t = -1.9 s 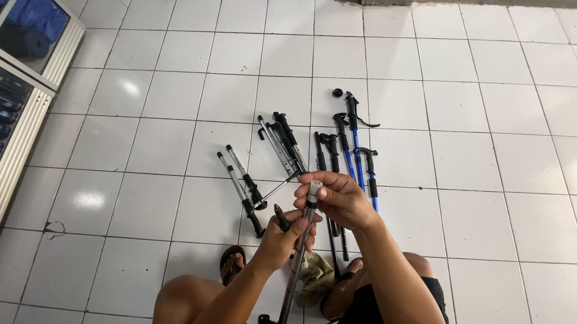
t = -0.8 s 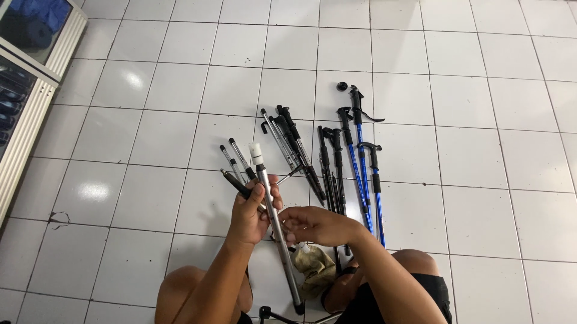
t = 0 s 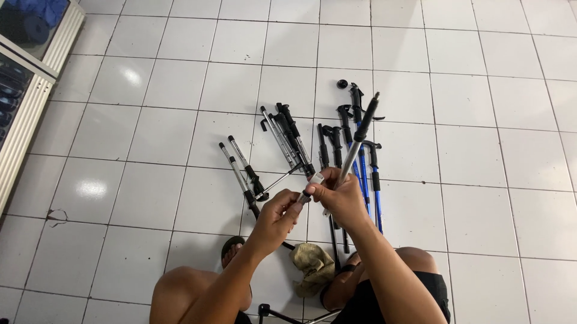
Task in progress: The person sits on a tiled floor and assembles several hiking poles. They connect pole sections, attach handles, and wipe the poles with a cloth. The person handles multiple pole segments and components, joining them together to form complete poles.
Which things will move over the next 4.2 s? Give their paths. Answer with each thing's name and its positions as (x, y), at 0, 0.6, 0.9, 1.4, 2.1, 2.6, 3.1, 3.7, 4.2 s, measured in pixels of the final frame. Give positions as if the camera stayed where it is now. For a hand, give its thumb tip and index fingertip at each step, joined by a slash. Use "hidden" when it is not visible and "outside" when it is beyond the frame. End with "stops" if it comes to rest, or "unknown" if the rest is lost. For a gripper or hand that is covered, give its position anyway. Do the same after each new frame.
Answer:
silver pole section with white plug and black collar: (292, 212) (285, 231) (238, 193) (253, 181) (258, 208) (276, 207) (278, 211) (273, 220) (270, 220)
thin silver pole section with black pointed tip: (352, 153) (347, 155) (292, 179) (314, 165) (292, 197) (307, 206) (309, 212) (311, 234) (312, 235)
left hand: (299, 203)/(304, 206) (289, 193)/(300, 199) (182, 169)/(191, 163) (311, 213)/(303, 178) (290, 201)/(292, 194) (308, 209)/(304, 212) (308, 221)/(308, 216) (310, 230)/(300, 231) (307, 231)/(301, 225)
right hand: (306, 186)/(313, 184) (302, 178)/(303, 167) (287, 215)/(280, 212) (302, 188)/(300, 193) (308, 204)/(306, 197) (294, 221)/(310, 204) (310, 228)/(299, 194) (303, 251)/(304, 232) (302, 252)/(306, 234)

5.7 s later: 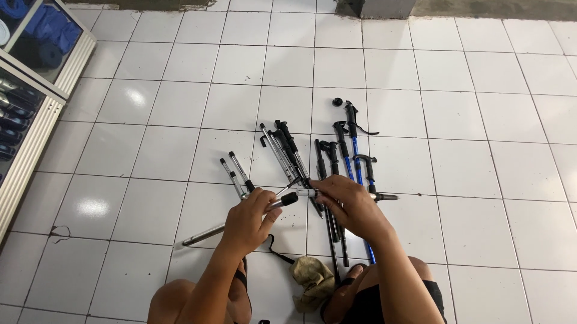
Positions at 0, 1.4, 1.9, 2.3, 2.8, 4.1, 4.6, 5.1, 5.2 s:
silver pole section with white plug and black collar: (240, 221) (255, 218) (264, 225) (245, 223) (215, 222) (282, 229) (277, 217) (292, 231) (292, 229)
thin silver pole section with black pointed tip: (347, 194) (321, 213) (330, 181) (346, 167) (327, 180) (289, 227) (286, 210) (301, 214) (301, 213)
left hand: (279, 208)/(275, 203) (281, 220)/(289, 212) (283, 218)/(290, 213) (278, 212)/(282, 207) (245, 204)/(247, 198) (202, 225)/(203, 215) (227, 226)/(227, 218) (238, 233)/(238, 223) (238, 234)/(238, 224)
right hand: (316, 197)/(310, 185) (295, 222)/(296, 211) (317, 197)/(316, 192) (354, 167)/(347, 167) (336, 173)/(330, 180) (282, 236)/(293, 236) (277, 218)/(289, 221) (286, 237)/(298, 239) (286, 235)/(298, 238)

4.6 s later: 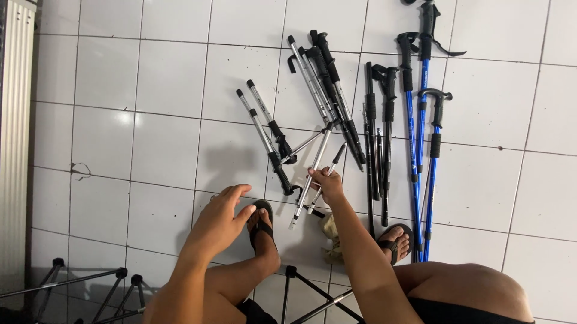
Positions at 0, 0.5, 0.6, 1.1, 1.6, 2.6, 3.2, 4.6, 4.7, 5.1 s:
silver pole section with white plug and black collar: (311, 177) (327, 187) (327, 184) (323, 176) (323, 176) (323, 176) (316, 176) outside (533, 146) (500, 148)
thin silver pole section with black pointed tip: (325, 178) (338, 176) (339, 174) (348, 182) (334, 184) stops
silver pole section with black handle and wrist strap: (271, 154) (271, 154) (271, 154) (271, 154) (269, 149) (186, 172) (204, 174) outside hidden hidden
left hand: (251, 207)/(250, 192) (264, 214)/(265, 197) (264, 214)/(265, 198) (265, 231)/(264, 206) (253, 247)/(251, 216) (198, 205)/(200, 208) (216, 193)/(216, 212) (279, 215)/(268, 239) (291, 220)/(289, 233) (300, 221)/(306, 211)
right hand: (310, 171)/(324, 175) (319, 188)/(332, 191) (319, 185)/(332, 189) (344, 183)/(348, 186) (288, 189)/(290, 180) (304, 179)/(302, 178) (315, 176)/(315, 183) (484, 155)/(480, 137) (436, 178)/(431, 160) (419, 177)/(415, 163)

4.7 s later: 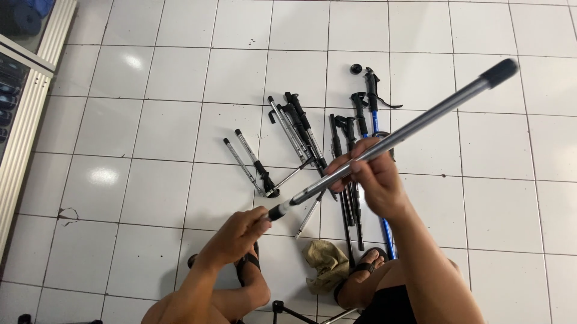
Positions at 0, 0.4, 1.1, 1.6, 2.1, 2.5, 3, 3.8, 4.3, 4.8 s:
silver pole section with white plug and black collar: (397, 137) (385, 142) (498, 116) (312, 154) (306, 190) (282, 212) (291, 197) (292, 216) (303, 229) (304, 234)
silver pole section with black handle and wrist strap: (236, 237) (195, 264) (257, 231) (265, 214) (307, 235) stops
khaki cloth: (325, 265) (325, 265) (325, 265) (325, 265) (325, 265) (320, 264) (314, 180) (311, 183) (351, 176) (338, 175)
left hand: (269, 222)/(268, 236) (277, 222)/(282, 217) (274, 220)/(269, 227) (289, 232)/(289, 232) (300, 194)/(305, 178) (278, 220)/(270, 229) (285, 207)/(283, 221) (291, 211)/(290, 223) (302, 216)/(302, 235) (306, 224)/(303, 243)
right hand: (359, 167)/(355, 157) (351, 170)/(348, 161) (494, 115)/(481, 115) (317, 181)/(311, 181) (301, 199)/(308, 200) (330, 255)/(333, 250) (323, 199)/(312, 181) (318, 167)/(305, 174) (367, 176)/(352, 148) (367, 172)/(348, 145)

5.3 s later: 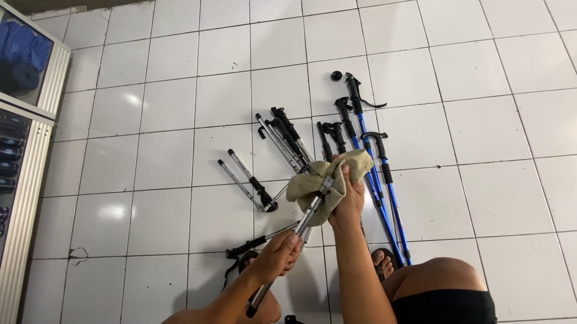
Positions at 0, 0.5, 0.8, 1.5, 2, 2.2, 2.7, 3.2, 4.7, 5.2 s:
silver pole section with white plug and black collar: (292, 241) (270, 229) (255, 223) (223, 216) (235, 215) (253, 232) (295, 256) (303, 235) (296, 263) (288, 280)
silver pole section with black handle and wrist strap: (261, 240) (261, 240) (261, 240) (273, 244) (274, 129) (357, 91) (405, 118) (398, 118) (370, 113) (264, 118)
khaki cloth: (327, 183) (329, 199) (328, 265) (329, 279) stops
left hand: (298, 234)/(295, 251) (273, 217)/(278, 234) (255, 209)/(264, 224) (221, 203)/(230, 219) (236, 201)/(248, 206) (260, 215)/(262, 195) (304, 221)/(304, 192) (315, 225)/(320, 219) (317, 224)/(323, 234) (276, 213)/(290, 206)
right hand: (345, 166)/(336, 161) (323, 193)/(323, 193) (318, 262)/(327, 260) (298, 241)/(296, 235) (298, 173)/(293, 178) (323, 171)/(310, 166) (355, 170)/(352, 164) (342, 180)/(344, 171) (324, 197)/(325, 191) (285, 230)/(280, 190)

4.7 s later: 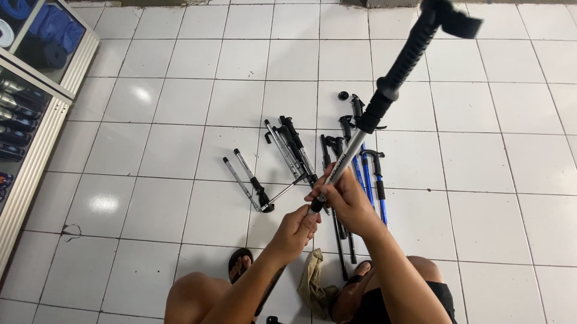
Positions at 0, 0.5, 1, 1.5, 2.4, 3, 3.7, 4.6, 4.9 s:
silver pole section with white plug and black collar: (290, 248) (283, 256) (307, 232) (319, 238) (306, 229) (288, 234) (317, 204) (307, 217) (295, 223)
silver pole section with black handle and wrist strap: (371, 117) (270, 112) (134, 187) (163, 182) (160, 186) (153, 191) (174, 173) (169, 186) (170, 166)
left hand: (314, 214)/(318, 225) (280, 194)/(293, 191) (172, 178)/(189, 194) (216, 181)/(225, 198) (195, 183)/(210, 186) (190, 182)/(204, 196) (218, 169)/(225, 168) (201, 175)/(207, 198) (206, 177)/(215, 169)
right hand: (324, 185)/(325, 181) (287, 209)/(285, 178) (269, 226)/(271, 219) (267, 222)/(267, 213) (277, 222)/(285, 218) (273, 230)/(271, 235) (285, 201)/(291, 195) (277, 214)/(287, 215) (277, 219)/(277, 220)

